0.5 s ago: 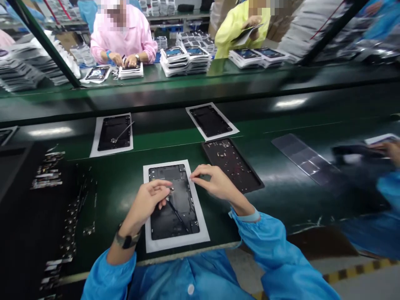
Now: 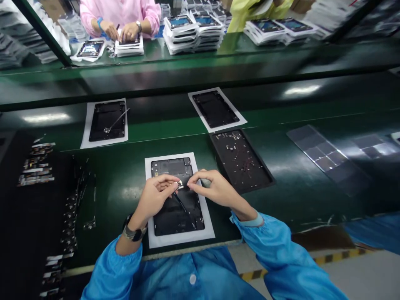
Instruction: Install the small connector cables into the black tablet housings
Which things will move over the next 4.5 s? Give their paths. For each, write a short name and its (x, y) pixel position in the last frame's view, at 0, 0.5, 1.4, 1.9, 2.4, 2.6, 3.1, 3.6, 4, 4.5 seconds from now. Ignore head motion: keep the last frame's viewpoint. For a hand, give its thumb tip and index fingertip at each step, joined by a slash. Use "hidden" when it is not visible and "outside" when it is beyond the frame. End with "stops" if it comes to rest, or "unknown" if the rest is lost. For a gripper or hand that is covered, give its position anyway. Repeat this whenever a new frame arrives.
black flex cable with small connector board: (181, 198) (180, 200) (180, 202) (180, 202) (141, 188) (172, 195) (186, 201) (186, 204) (184, 202) (188, 206)
tiny component with thin red wires: (188, 184) (185, 191) (186, 193) (186, 195) (135, 166) hidden hidden hidden hidden hidden
left hand: (180, 184)/(180, 182) (180, 188)/(187, 189) (182, 191)/(188, 192) (182, 193)/(188, 193) (129, 184)/(123, 172) (156, 199)/(149, 194) (188, 218)/(183, 213) (189, 220)/(185, 218) (186, 219)/(183, 216) (191, 222)/(186, 219)
right hand: (189, 185)/(188, 188) (186, 193)/(187, 196) (186, 195)/(187, 198) (185, 197)/(185, 199) (191, 216)/(190, 215) (189, 215)/(189, 220) (190, 219)/(191, 225) (189, 221)/(190, 226) stops

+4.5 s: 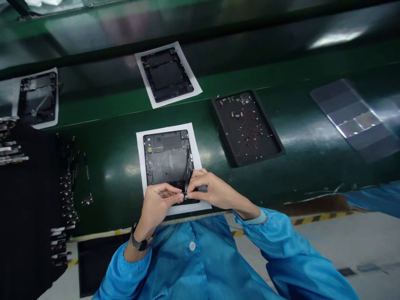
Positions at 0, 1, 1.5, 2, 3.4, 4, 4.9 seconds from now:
black tablet housing on white sheet: (171, 167) (172, 172) (151, 124) (132, 83) (69, 77) stops
black tablet housing on white sheet: (167, 74) (152, 77) (155, 70) (178, 161) (178, 166) stops
black flex cable with small connector board: (186, 179) (68, 78) stops
black flex cable with small connector board: hidden hidden hidden hidden (85, 197) (102, 180) (163, 182)
tiny component with thin red wires: hidden hidden hidden hidden hidden (216, 130) (179, 169)
left hand: (186, 195)/(181, 192) (151, 135)/(152, 134) unknown
right hand: (184, 195)/(185, 198) (171, 78)/(178, 78) (176, 80)/(182, 93) (201, 178)/(203, 183) unknown

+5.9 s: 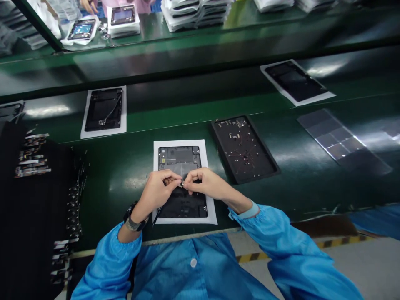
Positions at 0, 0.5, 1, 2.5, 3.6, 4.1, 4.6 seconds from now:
black flex cable with small connector board: (166, 198) (166, 200) (167, 199) (183, 173) (200, 188) stops
left hand: (180, 180)/(183, 181) (180, 179)/(182, 179) (181, 181)/(182, 181) (173, 177)/(168, 172) (191, 201)/(191, 199) stops
right hand: (183, 187)/(185, 189) (183, 186)/(184, 189) (181, 186)/(182, 189) (193, 197)/(191, 200) (194, 205)/(194, 208) stops

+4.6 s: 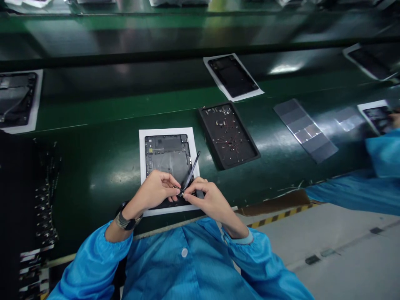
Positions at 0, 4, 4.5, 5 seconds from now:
black tablet housing on white sheet: (233, 76) (194, 75) (171, 160) (172, 174)
black flex cable with small connector board: (189, 177) (94, 98) stops
left hand: (180, 192)/(180, 190) (192, 75)/(184, 71) (157, 170)/(151, 166) (85, 197)/(86, 189)
right hand: (183, 194)/(183, 198) (290, 176)/(278, 175) (225, 143)/(220, 139) unknown

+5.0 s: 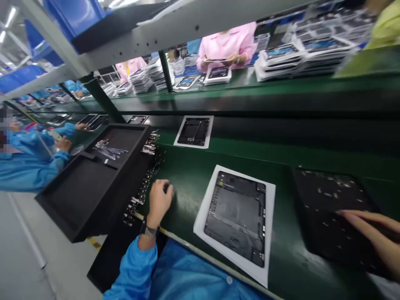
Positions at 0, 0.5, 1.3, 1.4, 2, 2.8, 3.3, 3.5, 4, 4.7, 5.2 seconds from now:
black flex cable with small connector board: hidden (158, 168) (167, 168) (169, 168) (192, 180) (227, 210) (225, 211) (226, 212) (226, 211) (223, 192) (245, 200)
tiny component with thin red wires: hidden (349, 213) (267, 190) (266, 191) (263, 193) (244, 203) (242, 206) (242, 207) (243, 207) hidden hidden
left hand: (170, 187)/(171, 183) (158, 173)/(155, 171) (165, 173)/(160, 170) (165, 172)/(160, 167) (183, 178)/(178, 176) (238, 199)/(240, 198) (237, 202)/(242, 202) (236, 202)/(243, 203) (240, 204)/(242, 204) (224, 180)/(221, 177) (241, 198)/(237, 190)

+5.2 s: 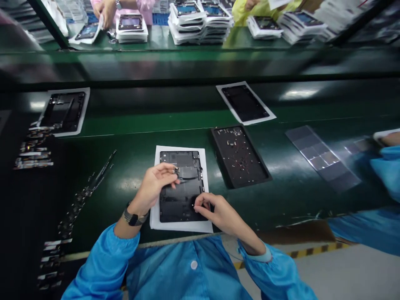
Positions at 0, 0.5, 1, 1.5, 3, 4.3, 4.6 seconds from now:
black tablet housing on white sheet: (182, 186) (182, 186) (182, 186) (182, 186) (182, 186) (145, 118) (139, 104)
black flex cable with small connector board: (184, 178) (203, 193) (206, 195) (209, 194) (212, 195) (183, 95) (183, 95)
left hand: (181, 177)/(176, 169) (194, 202)/(193, 196) (197, 205)/(194, 202) (198, 206)/(193, 204) (199, 210)/(195, 208) (137, 87)/(133, 88) (128, 74)/(129, 78)
right hand: (195, 205)/(195, 208) (194, 206)/(194, 210) (196, 207)/(197, 214) (196, 207)/(196, 212) (197, 208)/(198, 213) (243, 165)/(236, 128) (216, 155)/(243, 125)

